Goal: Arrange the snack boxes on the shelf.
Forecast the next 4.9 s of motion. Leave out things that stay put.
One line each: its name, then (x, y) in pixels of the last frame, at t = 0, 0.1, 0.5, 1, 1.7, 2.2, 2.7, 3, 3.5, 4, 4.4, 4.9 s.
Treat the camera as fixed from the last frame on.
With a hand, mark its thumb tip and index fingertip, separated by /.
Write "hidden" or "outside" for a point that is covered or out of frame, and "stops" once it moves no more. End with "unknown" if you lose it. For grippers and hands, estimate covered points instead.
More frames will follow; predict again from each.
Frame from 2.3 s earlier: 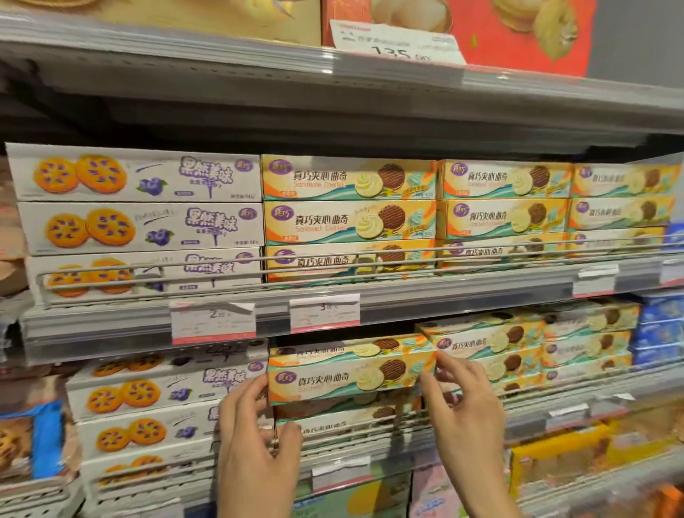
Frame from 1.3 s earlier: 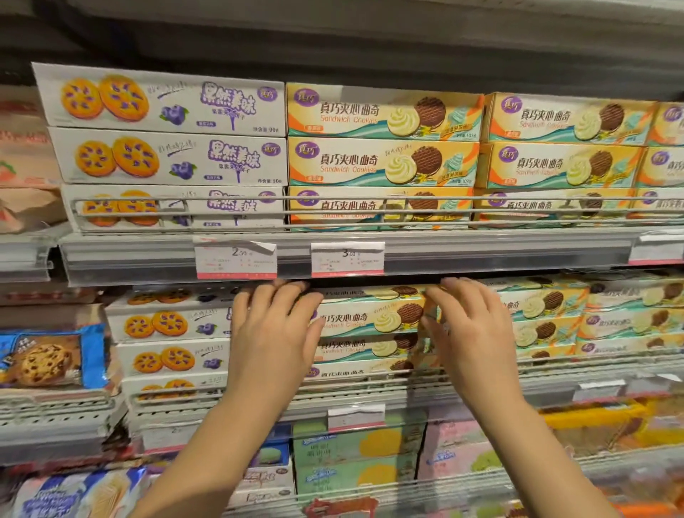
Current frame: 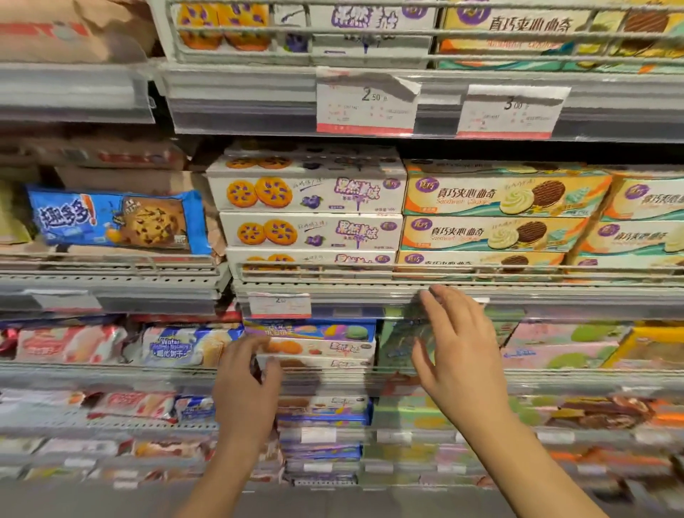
blue macaron biscuit box: (315, 329) (315, 329) (315, 329) (311, 329) (325, 385) (404, 428) (419, 441) (422, 442) (395, 422) (383, 431) (397, 438) (431, 438)
white strawberry cookie box: (321, 404) (321, 404) (321, 404) (321, 404) (321, 404) (321, 404) (317, 405) (318, 405) (292, 432) (234, 396) (272, 339) (314, 330)
left hand: (272, 357)/(273, 339) (259, 349)/(245, 326) (268, 334)/(247, 303) (272, 327)/(255, 305) (275, 415)/(261, 368) (302, 424)/(295, 401) (285, 405)/(274, 377) (282, 418)/(275, 395) (255, 451)/(249, 419) (166, 416)/(164, 384) (220, 362)/(207, 331) (253, 327)/(239, 305)
right hand: (418, 339)/(429, 296) (416, 339)/(430, 297) (416, 339)/(428, 297) (412, 336)/(427, 296) (390, 414)/(408, 357) (423, 464)/(435, 409) (428, 467)/(442, 415) (435, 470)/(445, 420) (413, 445)/(419, 401) (404, 459)/(411, 410) (420, 467)/(429, 417) (454, 473)/(469, 422)

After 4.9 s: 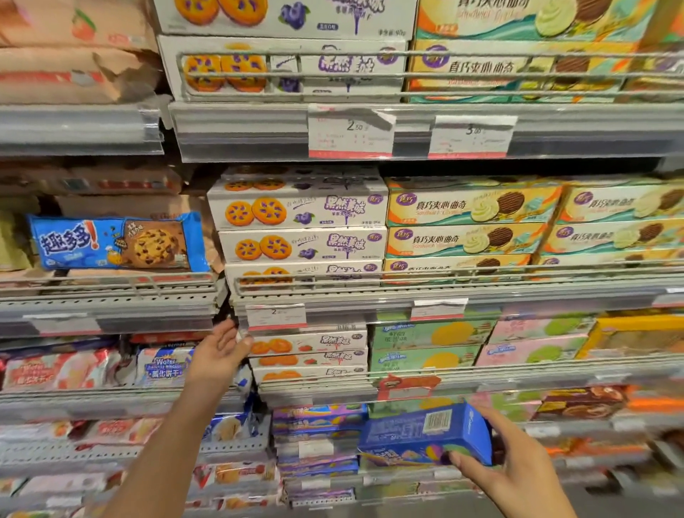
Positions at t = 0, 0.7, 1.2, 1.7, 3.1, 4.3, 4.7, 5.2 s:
blue macaron biscuit box: (425, 436) (422, 440) (417, 440) (413, 440) (408, 439) (327, 459) (320, 439) (316, 419)
left hand: (250, 341)/(234, 320) (259, 340)/(239, 321) (259, 346)/(244, 327) (264, 365)/(257, 337) (268, 346)/(252, 327) (270, 474)/(274, 456) (271, 453)/(272, 433) (277, 435)/(267, 405)
right hand: (449, 464)/(459, 414) (442, 468)/(454, 418) (436, 465)/(447, 417) (440, 469)/(447, 413) (426, 459)/(435, 414) (360, 465)/(363, 459) (365, 450)/(364, 444) (349, 419)/(351, 407)

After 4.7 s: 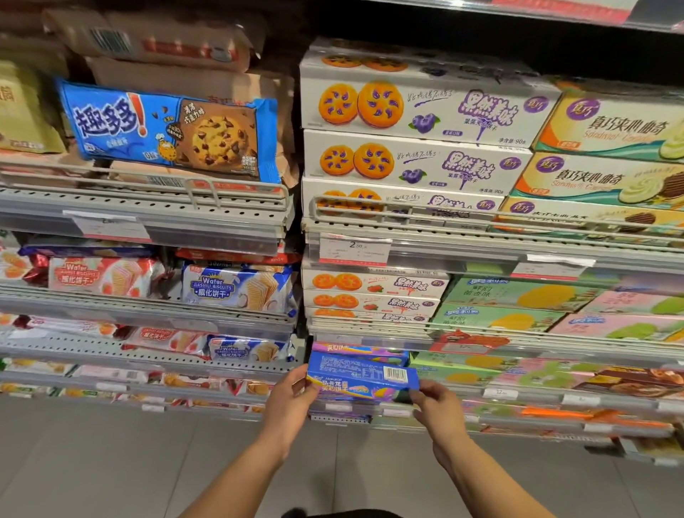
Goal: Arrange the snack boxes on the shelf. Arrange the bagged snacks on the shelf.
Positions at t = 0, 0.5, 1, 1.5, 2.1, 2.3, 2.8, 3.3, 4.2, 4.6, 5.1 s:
blue macaron biscuit box: (361, 377) (356, 355) (356, 359) (361, 356) stops
left hand: (317, 386)/(320, 367) (321, 368)/(309, 337) (322, 363)/(310, 337) (320, 360)/(314, 341) (343, 406)/(343, 393) (337, 462)/(342, 438) (240, 506)/(251, 477) outside/(103, 504) (64, 327)/(74, 303) (52, 296)/(65, 278) (29, 293)/(43, 278)
right hand: (410, 396)/(409, 390) (395, 363)/(398, 352) (398, 363)/(401, 353) (408, 368)/(409, 354) (444, 421)/(436, 415) (440, 446)/(435, 438) (394, 483)/(389, 477) (276, 499)/(274, 482) (228, 296)/(225, 294) (232, 277)/(226, 284) (240, 268)/(222, 280)

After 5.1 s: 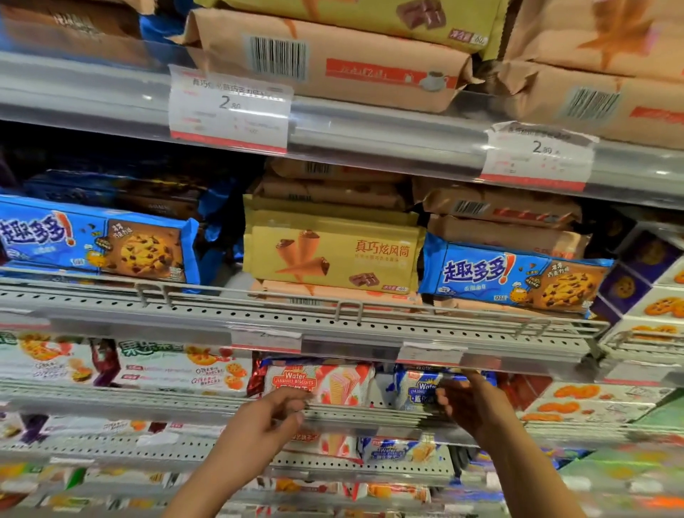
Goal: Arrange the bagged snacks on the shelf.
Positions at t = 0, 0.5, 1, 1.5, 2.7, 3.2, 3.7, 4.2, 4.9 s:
red wafer biscuit pack: hidden (453, 369) (459, 380) (464, 416) (344, 363) (319, 355) (331, 376) stops
blue wafer biscuit pack: (315, 362) (315, 362) (315, 363) (309, 365) (200, 440) (178, 448) (280, 419) (392, 416) (449, 388)
left hand: (302, 414)/(311, 397) (310, 411)/(319, 393) (310, 366)/(318, 379) (308, 357)/(323, 374) (177, 456)/(190, 472) (148, 467)/(172, 482) (261, 432)/(274, 457) (346, 430)/(328, 402) (413, 376)/(408, 372)
right hand: (461, 375)/(443, 387) (458, 359)/(446, 364) (472, 384)/(456, 401) (482, 433)/(464, 463) (347, 371)/(338, 372) (328, 363)/(318, 367) (323, 436)/(326, 423) (444, 436)/(460, 436) (500, 374)/(506, 390)

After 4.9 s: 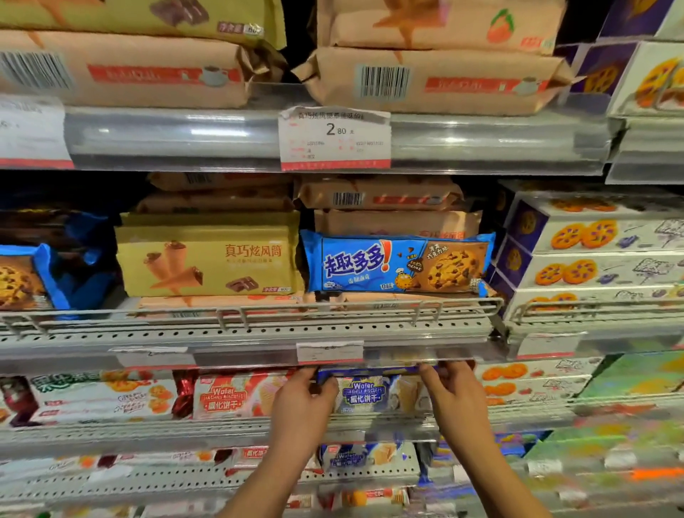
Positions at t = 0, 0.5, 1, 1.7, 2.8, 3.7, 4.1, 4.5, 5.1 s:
blue chocolate chip cookie pack: (398, 264) (398, 264) (398, 264) (406, 261) (293, 405) (10, 197) (35, 193) (49, 201) (49, 180)
left hand: (333, 377)/(329, 374) (337, 375)/(330, 391) (296, 403)/(310, 390) (214, 375)/(205, 310) (127, 390)/(144, 330) outside outside outside outside
right hand: (423, 364)/(428, 380) (418, 367)/(417, 374) (369, 385)/(363, 378) (355, 281)/(375, 246) (247, 417)/(295, 390) outside outside outside outside

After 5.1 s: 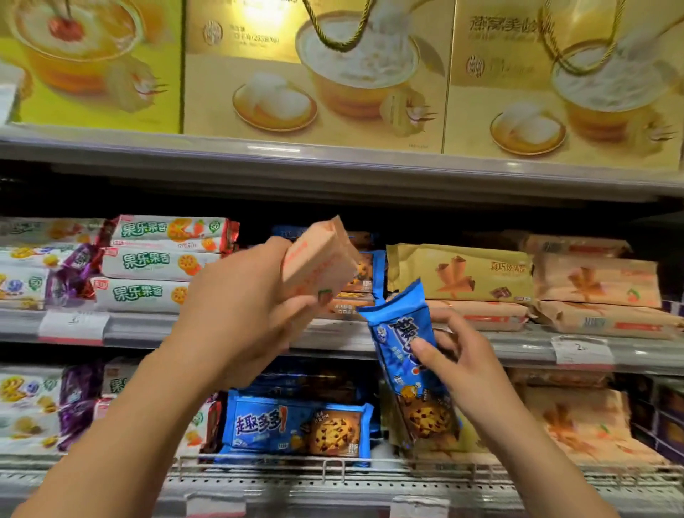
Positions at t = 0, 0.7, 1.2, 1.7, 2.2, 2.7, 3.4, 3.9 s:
blue chocolate chip cookie pack: (411, 365) (334, 257) (324, 267) (324, 269) (314, 266) stops
peach cone snack pack: (315, 265) (258, 361) (260, 359) (258, 358) (325, 422) outside outside (607, 465)
left hand: (314, 295)/(295, 259) (260, 386)/(260, 327) (262, 383)/(260, 322) (261, 383)/(260, 317) (314, 462)/(319, 404) outside/(444, 484) outside/(502, 517) outside/(558, 442)
right hand: (414, 342)/(415, 325) (279, 247)/(276, 230) (305, 270)/(306, 255) (312, 286)/(306, 255) (353, 443)/(347, 395) outside outside (651, 507)/(664, 474)

